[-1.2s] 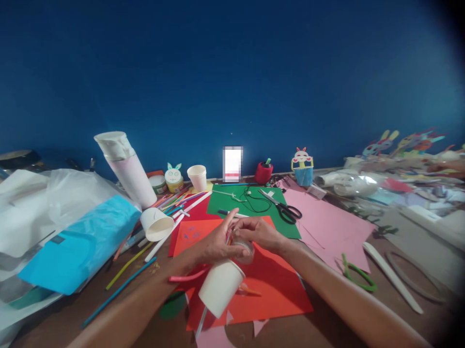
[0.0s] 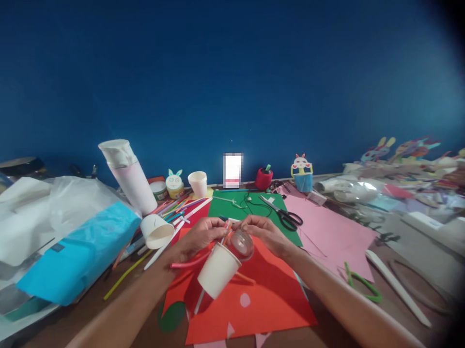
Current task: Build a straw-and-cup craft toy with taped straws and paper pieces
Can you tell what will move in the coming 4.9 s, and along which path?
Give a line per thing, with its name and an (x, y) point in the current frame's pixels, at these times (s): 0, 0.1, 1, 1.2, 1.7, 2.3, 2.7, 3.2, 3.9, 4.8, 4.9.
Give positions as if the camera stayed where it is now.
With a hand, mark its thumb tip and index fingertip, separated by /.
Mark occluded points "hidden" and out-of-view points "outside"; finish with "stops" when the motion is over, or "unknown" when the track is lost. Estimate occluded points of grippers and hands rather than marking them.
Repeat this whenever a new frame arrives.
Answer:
white paper cup with attached straws: (218, 270) (215, 267) (213, 280) (212, 282) (212, 283) (212, 284) (211, 284) (208, 282) (212, 284) (209, 276) (209, 274)
roll of clear tape: (242, 244) (245, 242) (248, 248) (248, 250) (249, 255) (246, 260) (245, 263) (243, 263) (241, 262) (236, 245) (234, 242)
left hand: (230, 230)/(231, 231) (230, 229)/(232, 229) (237, 248)/(237, 240) (238, 250)/(237, 242) (238, 252)/(235, 245) (240, 252)/(236, 249) (237, 255)/(238, 252) (237, 252)/(236, 252) (239, 248)/(236, 251) (230, 240)/(228, 243) (229, 238)/(227, 241)
right hand: (244, 227)/(243, 231) (244, 224)/(244, 229) (241, 233)/(237, 236) (242, 236)/(237, 239) (240, 241)/(238, 244) (239, 241)/(238, 246) (240, 243)/(239, 248) (241, 243)/(237, 247) (237, 241)/(240, 248) (243, 231)/(233, 226) (241, 236)/(234, 228)

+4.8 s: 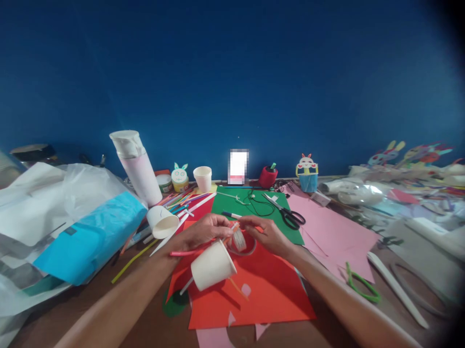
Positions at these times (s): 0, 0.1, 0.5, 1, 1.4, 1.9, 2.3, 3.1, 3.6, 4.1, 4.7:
white paper cup with attached straws: (213, 266) (213, 265) (213, 266) (209, 267) (207, 272) (207, 273) (207, 278) (207, 281) (208, 279) (208, 275) (209, 274)
roll of clear tape: (239, 239) (238, 236) (242, 244) (245, 245) (248, 241) (245, 240) (242, 236) (241, 231) (240, 230) (236, 228) (236, 229)
left hand: (234, 233)/(232, 236) (233, 231)/(232, 235) (233, 231)/(232, 235) (232, 238)/(230, 243) (233, 244)/(231, 249) (232, 248)/(231, 252) (231, 255)/(236, 256) (239, 258)/(239, 259) (240, 256)/(235, 260) (237, 252)/(233, 258) (236, 243)/(233, 251)
right hand: (247, 226)/(237, 221) (245, 231)/(238, 222) (244, 240)/(236, 236) (242, 243)/(236, 236) (245, 241)/(238, 238) (245, 238)/(238, 237) (240, 237)/(237, 239) (238, 231)/(233, 233) (237, 229)/(241, 238) (238, 224)/(243, 241) (249, 230)/(238, 218)

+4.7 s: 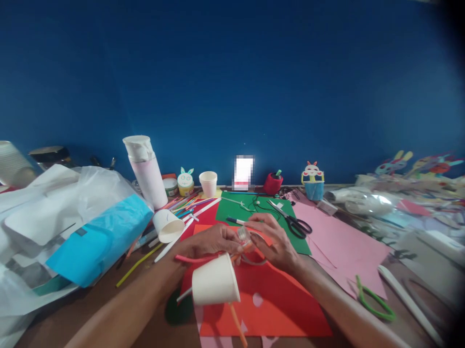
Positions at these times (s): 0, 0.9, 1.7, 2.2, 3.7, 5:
white paper cup with attached straws: (216, 280) (214, 280) (215, 274) (218, 272) (226, 267) (227, 270)
left hand: (243, 250)/(240, 258) (241, 252)/(241, 258) (239, 254)/(241, 255) (243, 249)/(244, 252) (244, 239)/(242, 238) (249, 238)/(240, 237)
right hand: (256, 237)/(246, 225) (249, 251)/(243, 243) (249, 252)/(240, 238) (245, 241)/(242, 235) (251, 229)/(248, 228) (251, 227)/(250, 233)

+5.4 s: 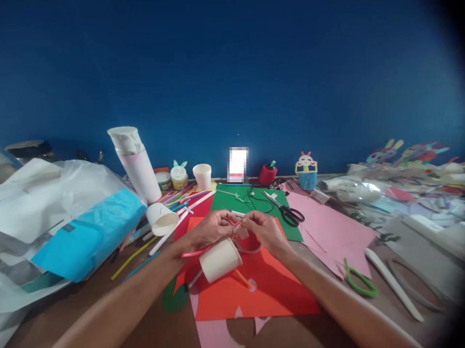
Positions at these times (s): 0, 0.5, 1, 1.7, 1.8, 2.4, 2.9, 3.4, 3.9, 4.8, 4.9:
white paper cup with attached straws: (220, 259) (217, 254) (219, 252) (219, 251) (219, 251) (216, 247) (214, 257) (211, 265) (211, 267) (211, 282) (210, 282)
left hand: (242, 229)/(240, 224) (237, 224)/(237, 221) (235, 220)/(237, 217) (233, 220)/(234, 218) (233, 220)/(234, 217) (230, 220)/(231, 217) (233, 230)/(233, 227) (234, 243)/(238, 240) (240, 244)/(242, 241) (242, 262)/(247, 258) (244, 262)/(247, 258)
right hand: (243, 219)/(244, 226) (245, 216)/(241, 217) (242, 220)/(240, 219) (240, 224)/(236, 219) (241, 224)/(236, 219) (244, 231)/(236, 217) (246, 225)/(244, 211) (249, 221)/(243, 211) (249, 218)/(244, 212) (244, 233)/(235, 224) (245, 232)/(235, 223)

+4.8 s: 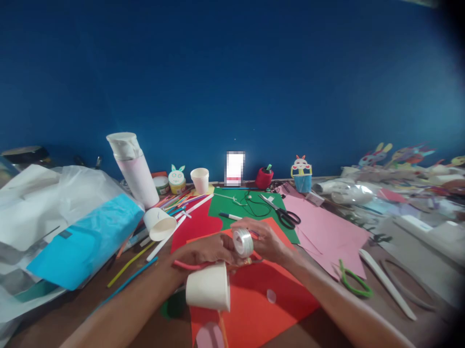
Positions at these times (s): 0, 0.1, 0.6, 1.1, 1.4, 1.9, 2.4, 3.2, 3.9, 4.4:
white paper cup with attached straws: (209, 287) (208, 287) (209, 286) (212, 281) (208, 275) (203, 264) (201, 256) (205, 261) (211, 266) (212, 270)
roll of clear tape: (243, 242) (242, 241) (241, 232) (239, 231) (238, 234) (241, 238) (243, 241) stops
left hand: (240, 266)/(244, 261) (241, 265)/(244, 262) (245, 261)/(237, 268) (236, 250)/(237, 250) (234, 243)/(230, 247) (229, 232)/(227, 235) (227, 226)/(225, 228) (233, 232)/(234, 232) (234, 232)/(239, 237) (234, 231)/(233, 234)
right hand: (241, 237)/(232, 228) (242, 235)/(232, 227) (246, 226)/(234, 219) (245, 228)/(235, 221) (247, 231)/(236, 223) (246, 234)/(236, 234) (247, 240)/(237, 238) (244, 241)/(234, 242) (244, 240)/(236, 242) (244, 239)/(239, 238)

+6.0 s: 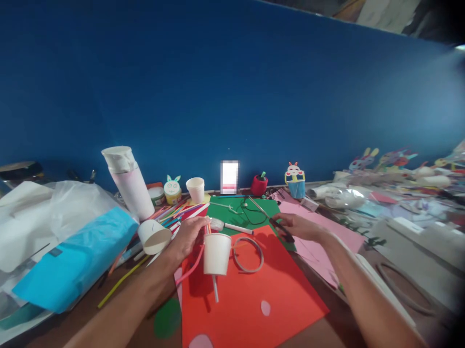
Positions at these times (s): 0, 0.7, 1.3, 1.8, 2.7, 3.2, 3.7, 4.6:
white paper cup with attached straws: (217, 253) (220, 244) (218, 240) (223, 251) (209, 249) (213, 250) (216, 259) (217, 260)
roll of clear tape: (217, 225) (216, 220) (217, 215) (221, 215) (217, 210) (221, 210) (222, 215) (221, 216)
black-handled scissors: (275, 221) (250, 234) (258, 226) (250, 237) (232, 238) (231, 242) (221, 230) (218, 231)
left hand: (212, 219)/(212, 225) (208, 214)/(209, 215) (207, 216)/(208, 216) (211, 217)/(213, 218) (205, 213)/(207, 211) (208, 213)/(215, 218) (211, 217)/(214, 223) (210, 217)/(213, 224)
right hand: (277, 229)/(271, 224) (264, 238)/(249, 241) (275, 226)/(260, 235) (262, 240)/(255, 247) (243, 245)/(231, 244) (240, 246)/(234, 250) (229, 249)/(220, 243) (227, 250)/(219, 243)

